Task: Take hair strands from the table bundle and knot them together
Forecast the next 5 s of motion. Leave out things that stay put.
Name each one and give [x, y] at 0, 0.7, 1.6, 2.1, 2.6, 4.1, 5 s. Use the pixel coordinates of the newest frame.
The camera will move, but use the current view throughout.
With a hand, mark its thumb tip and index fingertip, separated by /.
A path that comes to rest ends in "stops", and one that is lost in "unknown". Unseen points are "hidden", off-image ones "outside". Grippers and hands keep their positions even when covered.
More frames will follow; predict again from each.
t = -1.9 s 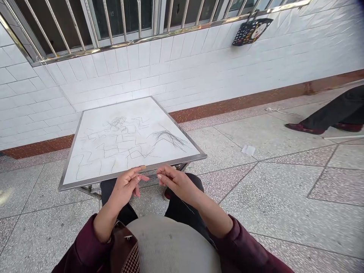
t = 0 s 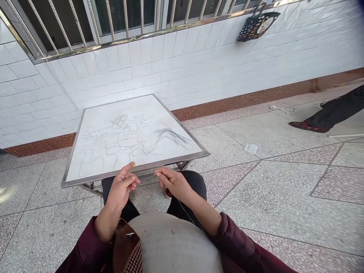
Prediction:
thin dark wire-like strand: [148, 176] [145, 178] [139, 182] [138, 183] [141, 185] [146, 180] [149, 180]
left hand: [135, 174]/[133, 163] [138, 175]/[141, 169] [136, 173]/[136, 171] [135, 173]/[136, 171] [140, 176]/[141, 174] [149, 181]/[147, 175] [148, 178]/[145, 168]
right hand: [157, 173]/[157, 177] [148, 182]/[147, 185] [143, 186]/[144, 190] [143, 188]/[142, 190] [143, 194]/[145, 196] [151, 186]/[150, 179] [154, 174]/[152, 174]

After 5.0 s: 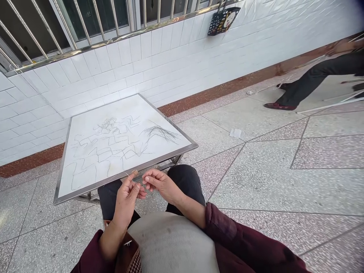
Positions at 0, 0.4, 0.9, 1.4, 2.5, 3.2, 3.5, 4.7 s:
thin dark wire-like strand: [142, 184] [140, 183] [141, 185] [137, 186] [134, 184] [137, 180] stops
left hand: [140, 182]/[137, 172] [144, 184]/[140, 172] [146, 186]/[142, 174] [145, 192]/[142, 178] [126, 184]/[128, 178] [132, 184]/[138, 173] [133, 184]/[141, 173] [131, 188]/[138, 176]
right hand: [145, 177]/[144, 177] [146, 175]/[145, 177] [150, 173]/[146, 176] [155, 171]/[152, 171] [143, 179]/[144, 185] [144, 181]/[138, 182] [145, 180]/[139, 182] [144, 179]/[141, 182]

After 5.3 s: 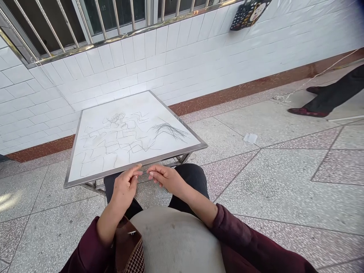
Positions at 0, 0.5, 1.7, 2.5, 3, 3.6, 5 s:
thin dark wire-like strand: [144, 173] [152, 179] [141, 172] [145, 175] [145, 174] [146, 180] [101, 153]
left hand: [136, 176]/[141, 164] [152, 183]/[154, 185] [136, 165]/[138, 165] [141, 173]/[144, 173] [142, 179]/[145, 181] [144, 184]/[147, 183] [98, 151]/[100, 152]
right hand: [151, 172]/[147, 174] [151, 169]/[150, 173] [147, 167]/[144, 170] [152, 170]/[148, 169] [148, 170]/[147, 167] [144, 173]/[143, 171] unknown

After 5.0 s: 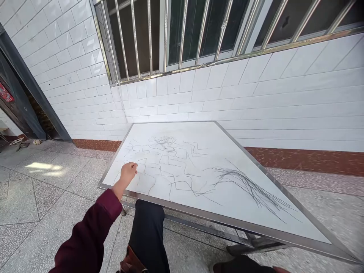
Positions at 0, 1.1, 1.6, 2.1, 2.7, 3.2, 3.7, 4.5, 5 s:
thin dark wire-like strand: [139, 168] hidden [128, 169] [126, 163] stops

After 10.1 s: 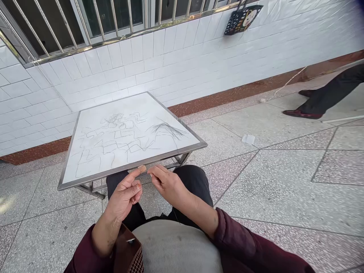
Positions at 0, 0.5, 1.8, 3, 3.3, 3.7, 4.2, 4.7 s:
thin dark wire-like strand: [147, 171] [152, 170] [143, 180] [140, 183] [138, 186] [141, 183] [141, 183] [141, 179]
left hand: [142, 183]/[144, 168] [144, 184]/[146, 168] [143, 177]/[139, 162] [139, 179]/[137, 168] [138, 180]/[137, 169] [140, 179]/[136, 166] [138, 177]/[136, 166] [131, 176]/[130, 165]
right hand: [153, 174]/[148, 176] [158, 170]/[152, 171] [148, 179]/[148, 180] [146, 186]/[141, 185] [145, 189]/[140, 190] [147, 186]/[142, 187] [147, 184]/[143, 185] [151, 179]/[148, 178]

